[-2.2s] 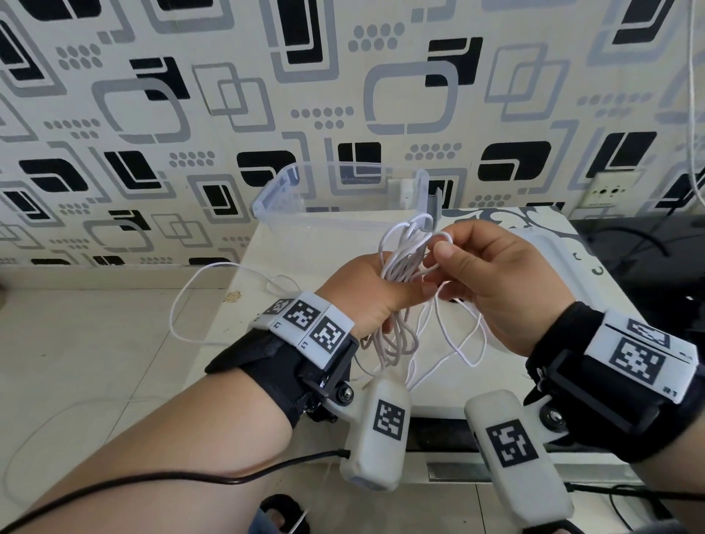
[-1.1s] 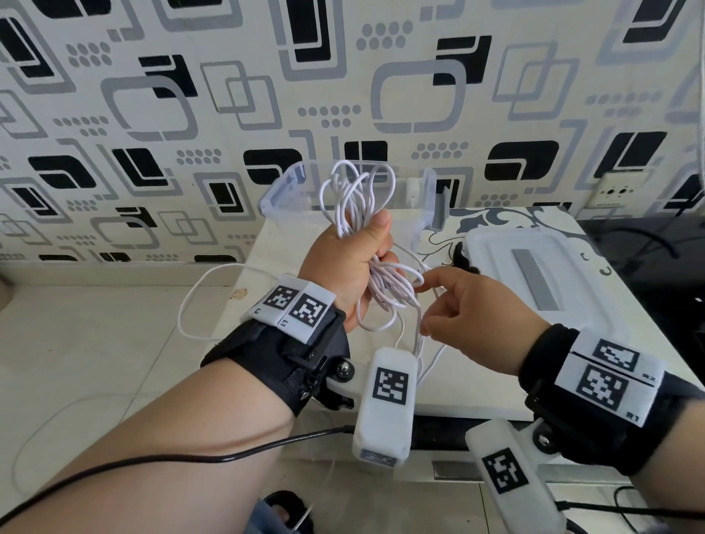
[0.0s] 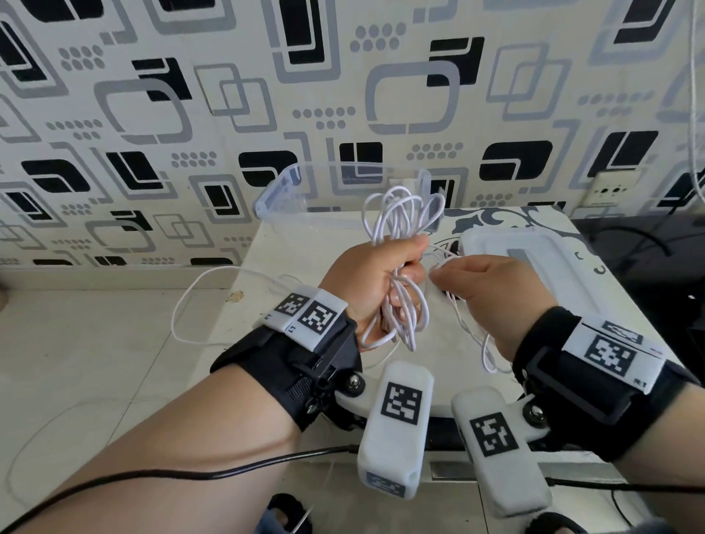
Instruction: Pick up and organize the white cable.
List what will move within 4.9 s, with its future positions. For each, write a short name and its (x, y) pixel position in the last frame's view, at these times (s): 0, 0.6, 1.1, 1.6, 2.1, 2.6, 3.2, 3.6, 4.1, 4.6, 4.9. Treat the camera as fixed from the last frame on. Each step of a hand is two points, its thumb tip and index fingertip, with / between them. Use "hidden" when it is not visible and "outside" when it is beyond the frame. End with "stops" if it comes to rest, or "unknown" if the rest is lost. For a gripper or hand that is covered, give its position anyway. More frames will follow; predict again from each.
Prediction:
white cable: (401, 264) (405, 272) (395, 272) (395, 273) (375, 268) (382, 265) (355, 253) (389, 269) (410, 286) (386, 267) (380, 265)
left hand: (425, 241)/(401, 266) (433, 244)/(407, 282) (426, 240)/(426, 268) (433, 256)/(430, 271) (389, 241)/(399, 265) (405, 237)/(395, 251) (376, 234)/(363, 248) (424, 252)/(409, 266) (462, 295)/(442, 293) (409, 256)/(406, 260) (407, 251)/(404, 253)
right hand: (430, 267)/(432, 274) (425, 262)/(422, 274) (408, 280)/(407, 290) (404, 284)/(384, 282) (405, 302)/(409, 305) (421, 283)/(426, 274) (445, 279)/(451, 288) (441, 264)/(441, 275) (432, 281)/(425, 290) (425, 309)/(405, 293) (432, 317)/(397, 292)

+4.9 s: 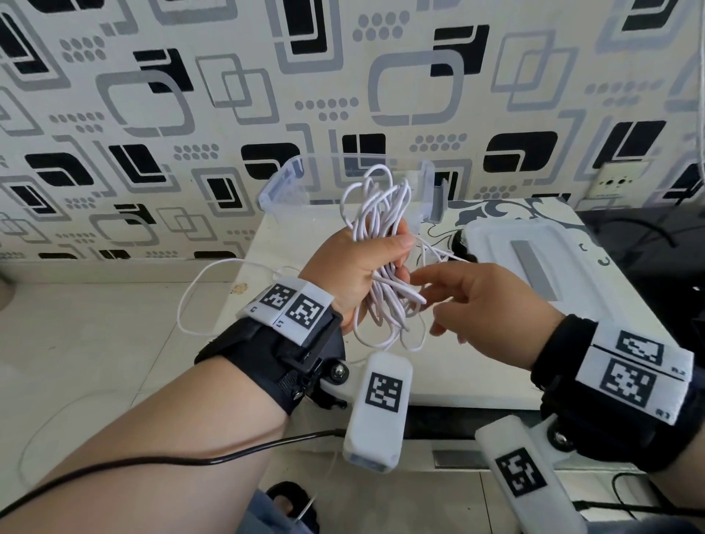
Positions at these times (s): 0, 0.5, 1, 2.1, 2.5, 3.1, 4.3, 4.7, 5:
white cable: (384, 255) (388, 260) (385, 262) (394, 281) (395, 282) (396, 277) (355, 261) (364, 256) (364, 257)
left hand: (411, 241)/(409, 243) (418, 248)/(419, 250) (414, 242)/(401, 258) (427, 249)/(415, 275) (416, 280)/(426, 273) (423, 277)/(425, 284) (367, 246)/(382, 240) (384, 239)/(401, 230) (378, 238)/(397, 228)
right hand: (436, 307)/(401, 282) (420, 293)/(415, 317) (433, 284)/(428, 287) (407, 304)/(391, 267) (424, 292)/(414, 271) (443, 261)/(454, 221) (456, 246)/(451, 256) (460, 256)/(457, 255) (457, 240)/(448, 249)

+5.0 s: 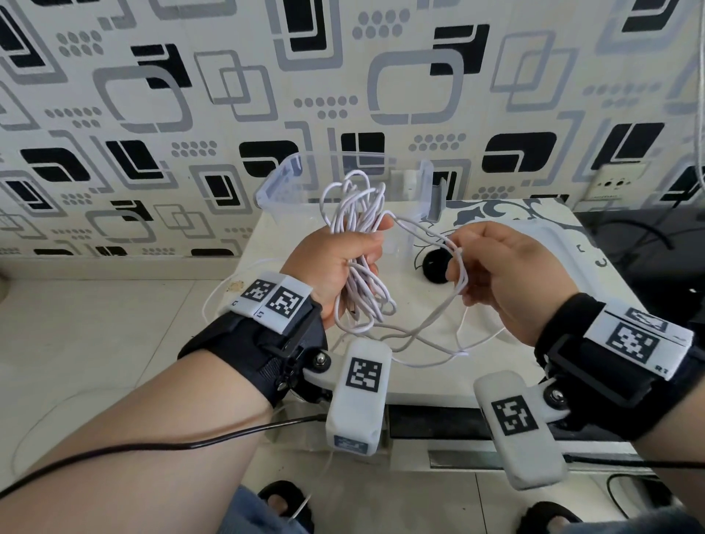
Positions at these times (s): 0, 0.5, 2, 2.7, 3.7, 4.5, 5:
white cable: (361, 255) (369, 260) (404, 273) (396, 258) (338, 225) (317, 218) (342, 226)
left hand: (375, 237)/(394, 227) (391, 241)/(398, 235) (429, 254)/(435, 250) (421, 235)/(414, 269) (355, 191)/(351, 212) (326, 182)/(331, 207) (353, 181)/(350, 198)
right hand: (455, 239)/(445, 248) (447, 244)/(438, 249) (421, 255)/(431, 263) (475, 221)/(485, 257) (506, 236)/(503, 247) (435, 252)/(438, 242) (399, 300)/(383, 289)

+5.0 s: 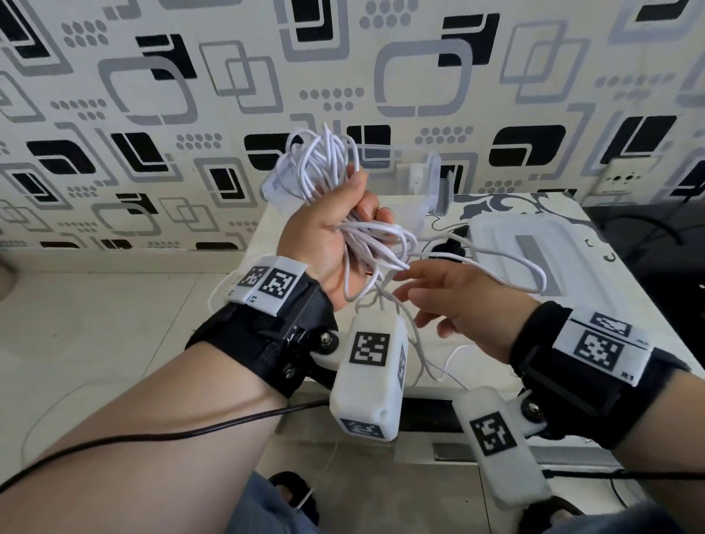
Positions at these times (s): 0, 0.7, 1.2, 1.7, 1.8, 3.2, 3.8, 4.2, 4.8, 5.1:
white cable: (350, 218) (334, 221) (338, 221) (346, 224) (350, 225) (312, 208) (273, 188) (173, 183) (287, 203) (310, 200)
left hand: (362, 172)/(359, 189) (348, 180)/(346, 191) (349, 190)/(345, 199) (363, 196)/(357, 205) (368, 198)/(363, 206) (324, 176)/(327, 184) (283, 157)/(277, 172) unknown
right hand: (407, 293)/(391, 282) (423, 253)/(433, 260) (416, 262)/(413, 272) (407, 281)/(413, 266) (408, 283)/(399, 267) (462, 206)/(431, 210) (451, 235)/(458, 269) (521, 233)/(519, 271) (422, 249)/(422, 207) (409, 279)/(405, 284)

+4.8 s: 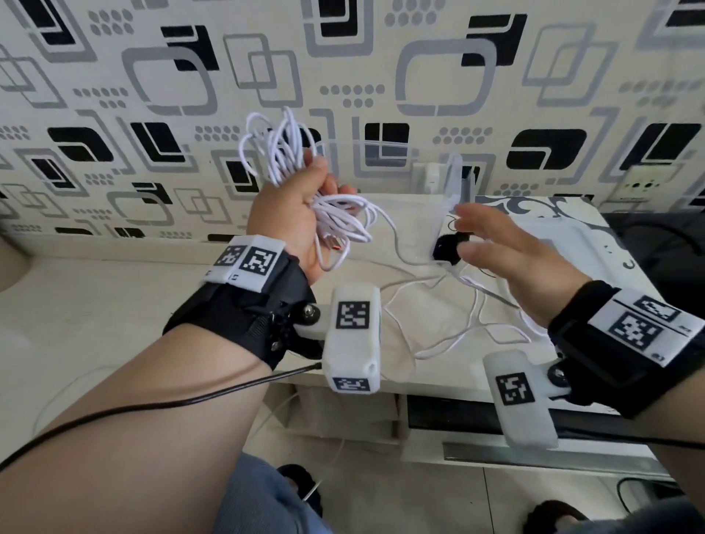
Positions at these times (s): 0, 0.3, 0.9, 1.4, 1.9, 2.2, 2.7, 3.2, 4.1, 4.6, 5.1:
white cable: (314, 196) (336, 194) (311, 190) (424, 256) (446, 267) (433, 267) (420, 254) (387, 231) (420, 271) (422, 269) (429, 277)
left hand: (323, 162)/(324, 175) (355, 160)/(354, 177) (325, 170)/(316, 190) (499, 224)/(441, 267) (496, 267)/(471, 263) (450, 269)/(446, 264) (441, 243)/(428, 250) (400, 220)/(392, 229) (437, 222)/(426, 259) (439, 213)/(429, 258) (456, 241)/(441, 269)
right hand: (448, 248)/(447, 206) (430, 277)/(425, 282) (466, 246)/(464, 262) (471, 224)/(474, 253) (491, 231)/(498, 259) (487, 236)/(496, 257) (483, 239)/(490, 248) (490, 243)/(486, 233) (471, 241)/(456, 229) (476, 232)/(457, 230) (449, 271)/(432, 272)

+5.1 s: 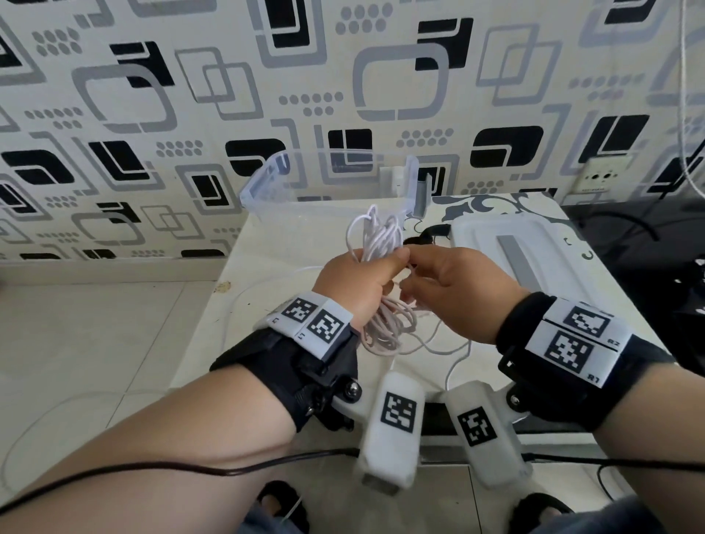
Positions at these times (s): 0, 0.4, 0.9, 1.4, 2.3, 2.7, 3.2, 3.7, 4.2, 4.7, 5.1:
white cable: (383, 284) (386, 279) (353, 249) (226, 200) (315, 221) (239, 197) (180, 189) (291, 214) (331, 225) (176, 190) (246, 204)
left hand: (408, 246)/(394, 275) (418, 252)/(409, 270) (365, 214)/(358, 233) (226, 169)/(244, 184) (324, 183)/(336, 211) (241, 159)/(248, 179) (170, 150)/(184, 190) (291, 171)/(291, 202) (333, 174)/(337, 217) (163, 147)/(181, 187) (255, 165)/(249, 200)
right hand: (402, 276)/(386, 278) (403, 269)/(389, 259) (408, 259)/(418, 264) (455, 247)/(471, 261) (366, 267)/(376, 246) (437, 255)/(440, 268) (471, 260)/(475, 275) (399, 287)/(410, 256) (404, 277)/(403, 294) (431, 299)/(427, 303) (424, 291)/(416, 272)

